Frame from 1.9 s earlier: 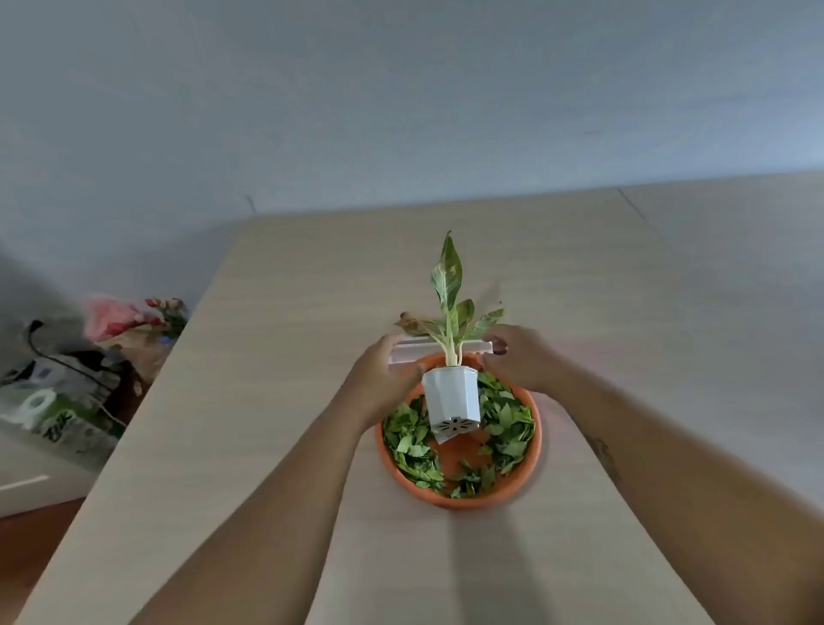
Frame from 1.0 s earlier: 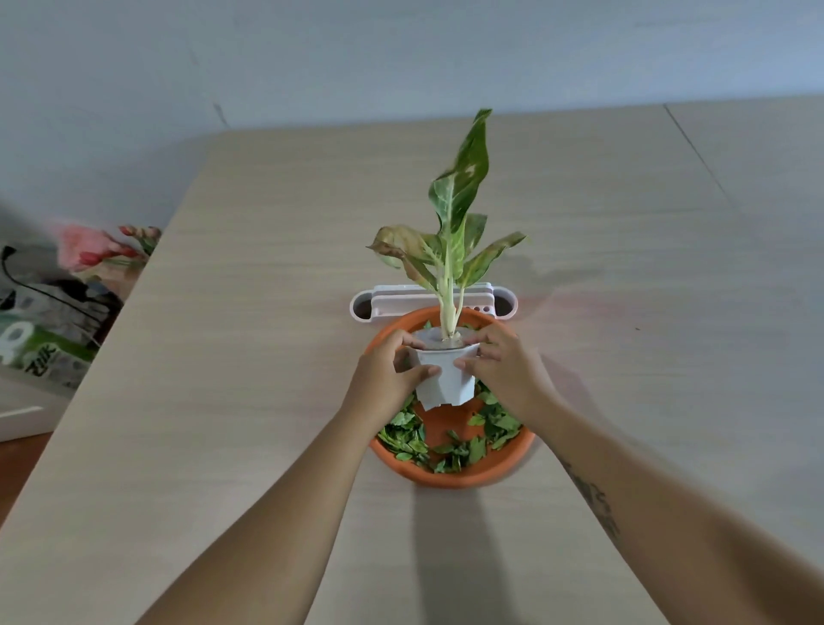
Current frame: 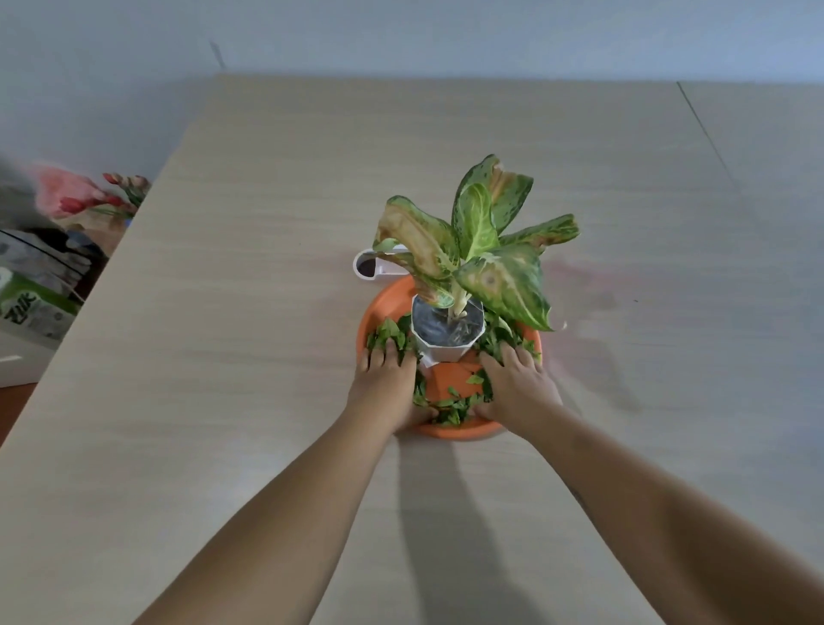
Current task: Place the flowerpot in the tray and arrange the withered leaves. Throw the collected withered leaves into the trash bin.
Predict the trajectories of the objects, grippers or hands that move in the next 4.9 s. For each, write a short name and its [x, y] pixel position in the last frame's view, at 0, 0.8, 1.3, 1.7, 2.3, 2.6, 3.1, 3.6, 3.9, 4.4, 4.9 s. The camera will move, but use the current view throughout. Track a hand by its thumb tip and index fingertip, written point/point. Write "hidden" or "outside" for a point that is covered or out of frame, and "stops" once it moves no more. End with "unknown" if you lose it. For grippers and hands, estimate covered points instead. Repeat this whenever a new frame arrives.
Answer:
handful of green leaves: hidden hidden hidden hidden [425, 364] [421, 356] [453, 379] [636, 521] outside outside outside
handful of green leaves: hidden hidden hidden hidden [488, 373] [487, 371] [526, 388] [745, 566] outside outside outside
left hand: [436, 412]/[412, 350] [422, 398]/[429, 360] [434, 389]/[443, 363] [428, 388]/[442, 377] [416, 360]/[415, 353] [413, 358]/[410, 352] [444, 379]/[444, 372] [631, 527]/[628, 512] outside outside outside
right hand: [474, 408]/[484, 355] [475, 405]/[458, 377] [474, 393]/[466, 364] [484, 381]/[475, 378] [491, 372]/[486, 370] [489, 377]/[481, 376] [528, 392]/[521, 381] [753, 577]/[740, 548] outside outside outside

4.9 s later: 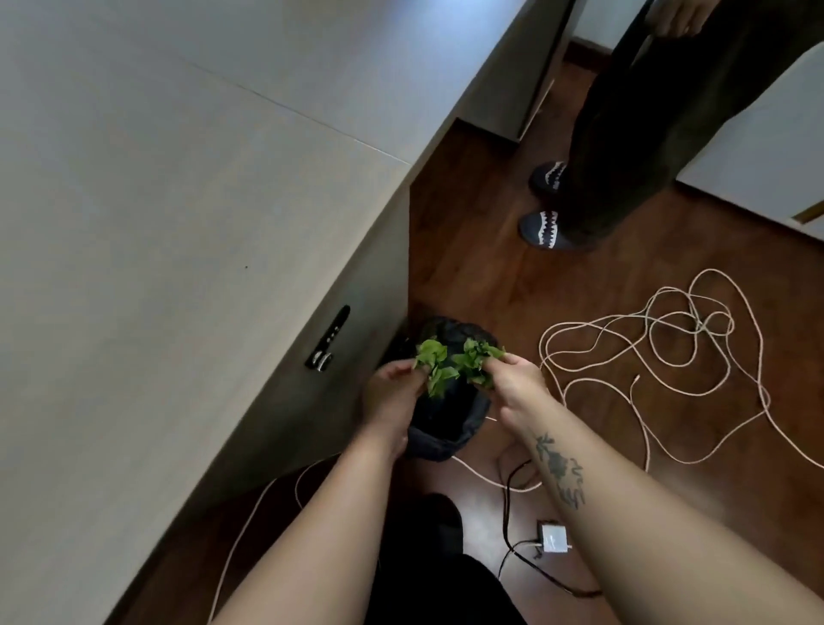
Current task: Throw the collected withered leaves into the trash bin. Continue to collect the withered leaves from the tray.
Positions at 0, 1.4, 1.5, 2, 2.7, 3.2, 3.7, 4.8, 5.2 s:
left hand: [432, 369]/[430, 367] outside outside outside outside outside outside outside outside
right hand: [476, 362]/[475, 354] [34, 345]/[23, 338] outside outside outside outside outside outside outside

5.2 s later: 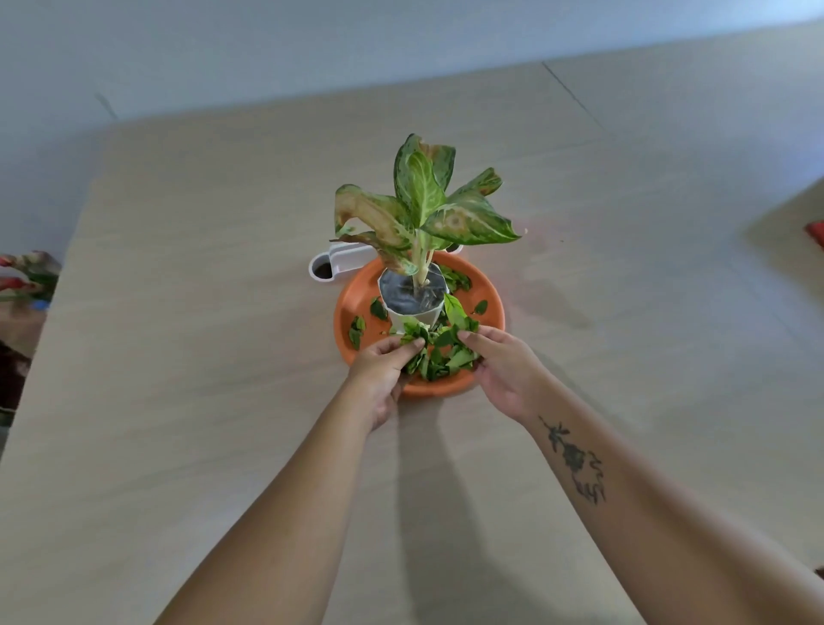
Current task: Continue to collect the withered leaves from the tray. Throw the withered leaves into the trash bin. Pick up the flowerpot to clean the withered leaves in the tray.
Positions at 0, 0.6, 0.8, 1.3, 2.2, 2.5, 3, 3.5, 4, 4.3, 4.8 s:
handful of green leaves: [415, 344] [528, 366] [604, 392] outside outside [765, 621] hidden hidden hidden hidden hidden
handful of green leaves: [458, 334] [585, 364] [677, 395] outside outside outside hidden hidden hidden hidden hidden
left hand: [425, 344]/[423, 342] [539, 366]/[539, 364] [615, 394]/[614, 390] outside outside [770, 622]/[773, 622] outside outside [622, 431]/[618, 448] [463, 393]/[463, 402] [425, 336]/[370, 290]
right hand: [459, 334]/[452, 330] [588, 368]/[579, 362] [677, 399]/[670, 390] outside outside outside outside outside [701, 443]/[706, 446] [536, 379]/[536, 382] [465, 343]/[460, 320]

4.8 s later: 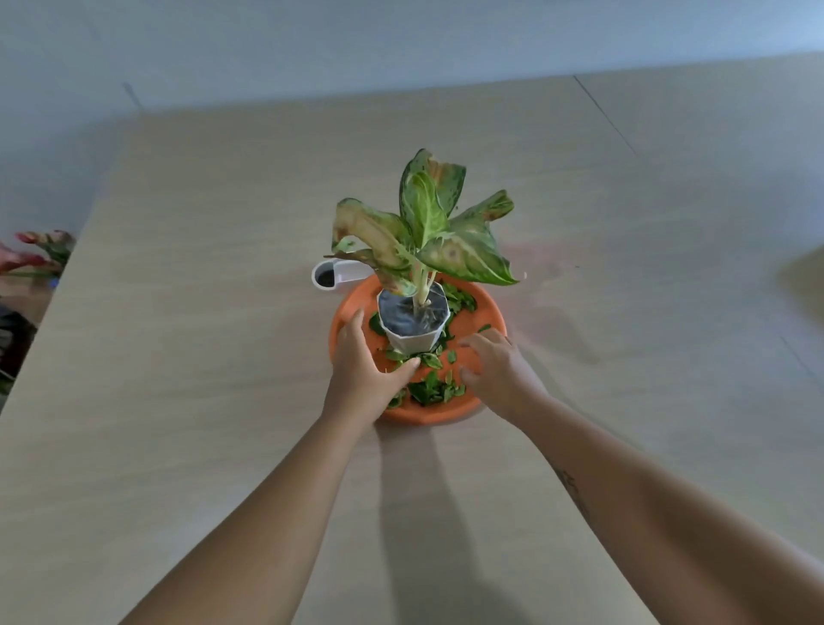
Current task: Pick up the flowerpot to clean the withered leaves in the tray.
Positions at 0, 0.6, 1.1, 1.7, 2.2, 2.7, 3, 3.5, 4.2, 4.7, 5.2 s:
leafy plant in white pot: [413, 314] [415, 305] [385, 293] [363, 284] [372, 283] [360, 278] [355, 273] [383, 276] [418, 290] stops
pile of loose green leaves: [429, 384] [429, 384] [429, 384] [429, 384] [429, 384] [429, 384] [404, 386] [411, 371] [423, 375] [434, 375] [438, 378]
left hand: [419, 361]/[367, 306] [438, 325]/[392, 280] [403, 305]/[371, 280] [380, 291]/[348, 261] [393, 290]/[358, 254] [379, 287]/[347, 253] [374, 285]/[343, 248] [404, 286]/[370, 254] [440, 316]/[386, 270] [417, 368]/[409, 344] [421, 360]/[415, 334]
right hand: [462, 371]/[459, 344] [453, 331]/[447, 298] [422, 319]/[407, 290] [416, 333]/[407, 319] [409, 337]/[402, 328] [398, 339]/[385, 316] [391, 361]/[376, 336] [419, 364]/[411, 333] [446, 380]/[440, 351] [462, 405]/[481, 366] [462, 409]/[480, 369]

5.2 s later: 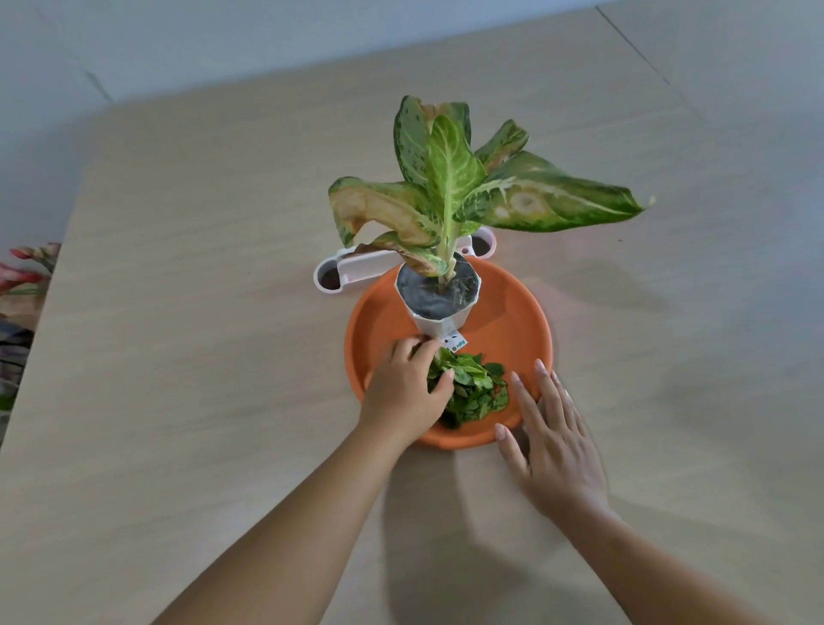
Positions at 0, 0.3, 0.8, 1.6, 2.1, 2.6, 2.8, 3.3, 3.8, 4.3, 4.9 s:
pile of loose green leaves: [469, 388] [469, 388] [470, 389] [470, 388] [457, 389] [461, 397] [460, 396] [455, 390] [461, 393] [452, 396] [462, 401]
left hand: [448, 370]/[438, 338] [450, 367]/[429, 349] [452, 365]/[430, 346] [458, 409]/[451, 366] [441, 399]/[445, 356] [447, 408]/[446, 376] [442, 411]/[442, 371] [444, 410]/[441, 357] [444, 411]/[448, 362] [437, 416]/[433, 365] [432, 400]/[438, 386]
right hand: [502, 427]/[517, 376] [502, 426]/[516, 378] [503, 428]/[515, 390] [502, 429]/[515, 389] [475, 392]/[458, 367] [480, 402]/[466, 376] [475, 411]/[464, 378] [467, 417]/[454, 352] [484, 410]/[469, 379] [467, 413]/[447, 366] [486, 400]/[471, 391]

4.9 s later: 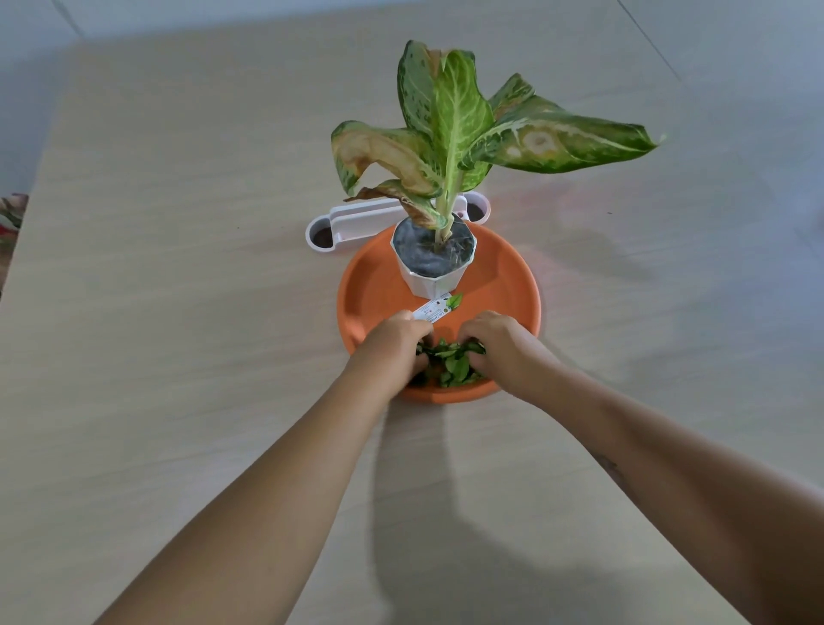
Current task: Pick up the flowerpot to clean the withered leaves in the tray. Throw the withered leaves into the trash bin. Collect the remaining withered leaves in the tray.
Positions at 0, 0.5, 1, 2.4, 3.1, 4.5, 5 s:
handful of green leaves: hidden [424, 317] [470, 321] outside outside hidden hidden
handful of green leaves: hidden [478, 317] [538, 318] outside outside hidden hidden
left hand: [422, 357]/[429, 344] [430, 316]/[423, 314] [478, 319]/[477, 314] outside outside/[761, 618] [572, 404]/[560, 396] [411, 366]/[399, 341]
right hand: [475, 358]/[461, 349] [477, 322]/[477, 314] [535, 316]/[534, 307] outside outside [685, 400]/[675, 391] [467, 332]/[447, 311]

